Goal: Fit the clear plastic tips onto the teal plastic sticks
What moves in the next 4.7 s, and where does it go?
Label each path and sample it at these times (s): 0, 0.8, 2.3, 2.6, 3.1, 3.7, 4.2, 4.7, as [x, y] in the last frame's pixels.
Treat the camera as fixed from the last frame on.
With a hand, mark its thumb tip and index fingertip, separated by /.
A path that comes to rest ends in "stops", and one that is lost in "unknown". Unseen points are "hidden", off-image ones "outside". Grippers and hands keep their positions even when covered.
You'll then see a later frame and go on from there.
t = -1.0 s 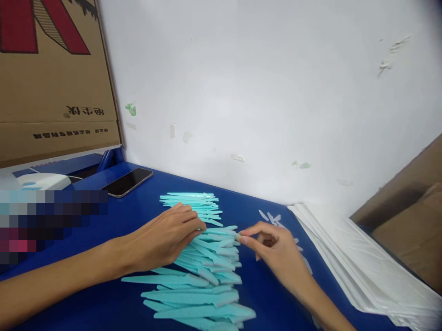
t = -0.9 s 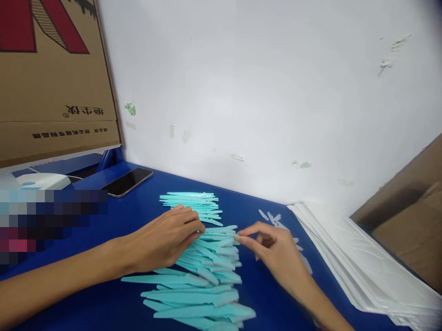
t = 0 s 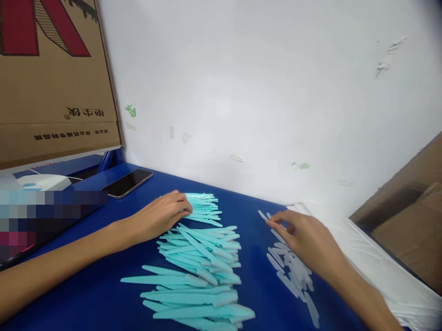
teal plastic stick: [199, 216] [199, 216] [209, 219] [213, 219] [217, 221] [214, 233] [236, 215] [243, 220]
clear plastic tip: hidden hidden [243, 223] [239, 228] [239, 229] [232, 239] [253, 219] [263, 223]
left hand: [190, 211]/[190, 216] [191, 215]/[188, 217] [195, 213]/[198, 216] [196, 213]/[199, 217] [198, 216]/[200, 219] [200, 231]/[205, 232] [194, 212]/[195, 213] [190, 221]/[186, 224]
right hand: [269, 223]/[268, 225] [264, 243]/[262, 250] [253, 233]/[243, 219] [252, 235]/[238, 225] [252, 237]/[236, 228] [243, 248]/[228, 236] [259, 223]/[251, 218] [268, 223]/[262, 224]

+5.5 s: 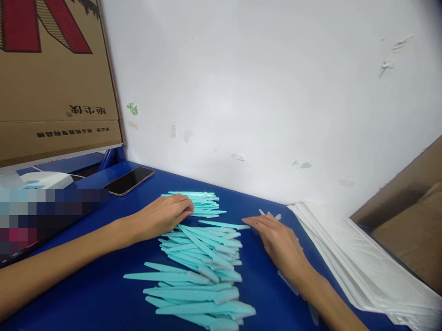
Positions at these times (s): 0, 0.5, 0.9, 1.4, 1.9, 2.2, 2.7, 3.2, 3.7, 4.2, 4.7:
teal plastic stick: [206, 212] [210, 210] [212, 210] [214, 209] [216, 207] [216, 209] [220, 211] [221, 219] [221, 219] [223, 219] [220, 225]
clear plastic tip: hidden hidden hidden hidden [254, 251] [252, 252] [247, 229] [243, 223] [245, 223] [244, 222] [238, 231]
left hand: [190, 211]/[189, 216] [190, 209]/[191, 213] [191, 208]/[194, 210] [192, 208]/[198, 208] [191, 209]/[202, 208] [192, 211]/[202, 209] [192, 212]/[204, 211] [190, 215]/[207, 217] [187, 213]/[206, 215] [187, 214]/[207, 215] [194, 219]/[212, 220]
right hand: [261, 227]/[244, 221] [256, 229]/[249, 229] [267, 223]/[260, 218] [272, 225]/[273, 232] [264, 225]/[258, 226] [255, 254]/[256, 249] [256, 231]/[253, 232] [257, 229]/[248, 223] [258, 229]/[248, 225] [258, 227]/[250, 223] [252, 238]/[240, 232]

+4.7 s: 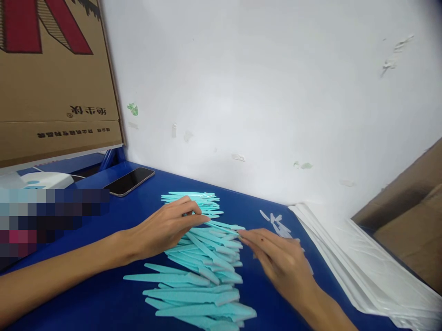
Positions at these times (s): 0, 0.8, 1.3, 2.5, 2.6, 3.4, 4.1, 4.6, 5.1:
clear plastic tip: [238, 234] [233, 224] hidden hidden hidden hidden hidden hidden hidden
large pile of tipped teal sticks: [204, 275] [204, 275] [203, 274] [208, 276] [208, 276] [212, 276] [212, 274] [215, 267] [216, 251]
left hand: [193, 220]/[211, 221] [196, 215]/[200, 218] [197, 219]/[202, 219] [204, 262]/[213, 229] [204, 263]/[214, 229] outside/[231, 250] [209, 330]/[231, 246] outside/[231, 241] [228, 311]/[234, 230]
right hand: [251, 240]/[239, 234] [245, 236]/[236, 222] [240, 239]/[228, 231] [232, 247]/[225, 221] [232, 247]/[226, 223] [230, 251]/[223, 228] [229, 252]/[221, 228] [225, 244]/[220, 224] [226, 211]/[218, 209]

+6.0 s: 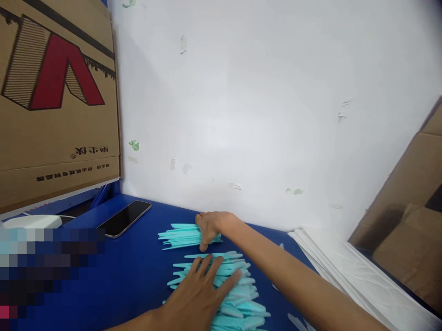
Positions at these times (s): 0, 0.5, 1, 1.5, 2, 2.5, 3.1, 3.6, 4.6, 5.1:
large pile of tipped teal sticks: [220, 290] [227, 283] [222, 256] [226, 260] [226, 260] [226, 260] [220, 254] stops
small bunch of bare teal sticks: [190, 236] [196, 220] [215, 325] [207, 320] [214, 329] outside [232, 328] [242, 322] outside outside
left hand: outside/[242, 273] outside/[236, 256] [228, 296]/[230, 243] [214, 294]/[226, 261] unknown
right hand: [203, 255]/[197, 226] [205, 231]/[205, 221] [253, 318]/[238, 304] [227, 314]/[216, 295] unknown

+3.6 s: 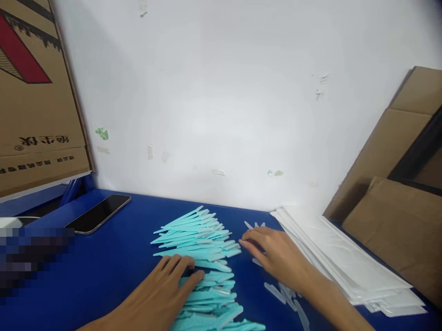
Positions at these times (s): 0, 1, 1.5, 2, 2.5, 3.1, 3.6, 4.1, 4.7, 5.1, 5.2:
small bunch of bare teal sticks: [204, 302] [183, 322] stops
teal plastic stick: hidden [198, 276] [197, 277] [193, 272] [191, 275] [194, 289] [191, 293] [188, 235] hidden hidden hidden
clear plastic tip: hidden hidden [221, 262] [214, 269] [210, 273] [204, 288] [199, 293] hidden hidden hidden hidden
left hand: outside/[209, 276] [192, 276]/[188, 287] [186, 274]/[185, 281] [183, 281]/[188, 268] [183, 279]/[189, 269] [185, 294]/[191, 281] [187, 295]/[179, 303] [170, 250]/[186, 235] [179, 276]/[182, 281] [181, 265]/[182, 272] [181, 265]/[182, 270]
right hand: [244, 242]/[242, 247] [247, 246]/[247, 255] [230, 263]/[220, 259] [225, 275]/[213, 264] [219, 274]/[216, 277] [209, 288]/[206, 290] [206, 295]/[200, 295] [235, 251]/[227, 247] [244, 246]/[242, 248] [261, 257]/[260, 259] [261, 256]/[260, 261]

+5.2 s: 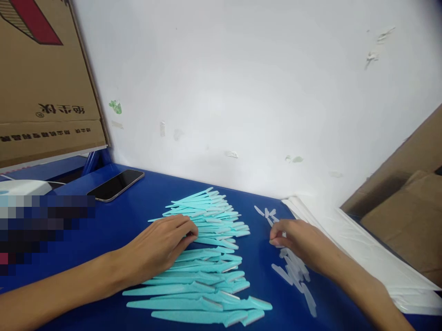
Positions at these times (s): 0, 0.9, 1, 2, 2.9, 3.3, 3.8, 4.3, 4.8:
clear plastic tip: [275, 239] [235, 236] [231, 243] hidden hidden hidden hidden hidden hidden
teal plastic stick: hidden hidden hidden [205, 253] [210, 237] [212, 245] [213, 248] [205, 226] hidden
clear plastic tip: hidden hidden hidden [273, 232] [238, 240] [231, 245] [224, 247] hidden hidden
left hand: [193, 235]/[194, 241] [195, 235]/[199, 239] [197, 240]/[200, 244] [195, 257]/[199, 255] [193, 238]/[200, 237] [196, 249]/[210, 243] [188, 246]/[216, 237] [189, 232]/[202, 228] [194, 257]/[191, 257]
right hand: [275, 237]/[274, 242] [244, 243]/[231, 233] [241, 246]/[228, 235] [273, 227]/[274, 229] [248, 240]/[240, 238] [247, 244]/[234, 245] [235, 252]/[227, 246] [272, 222]/[272, 223] [264, 222]/[260, 220]

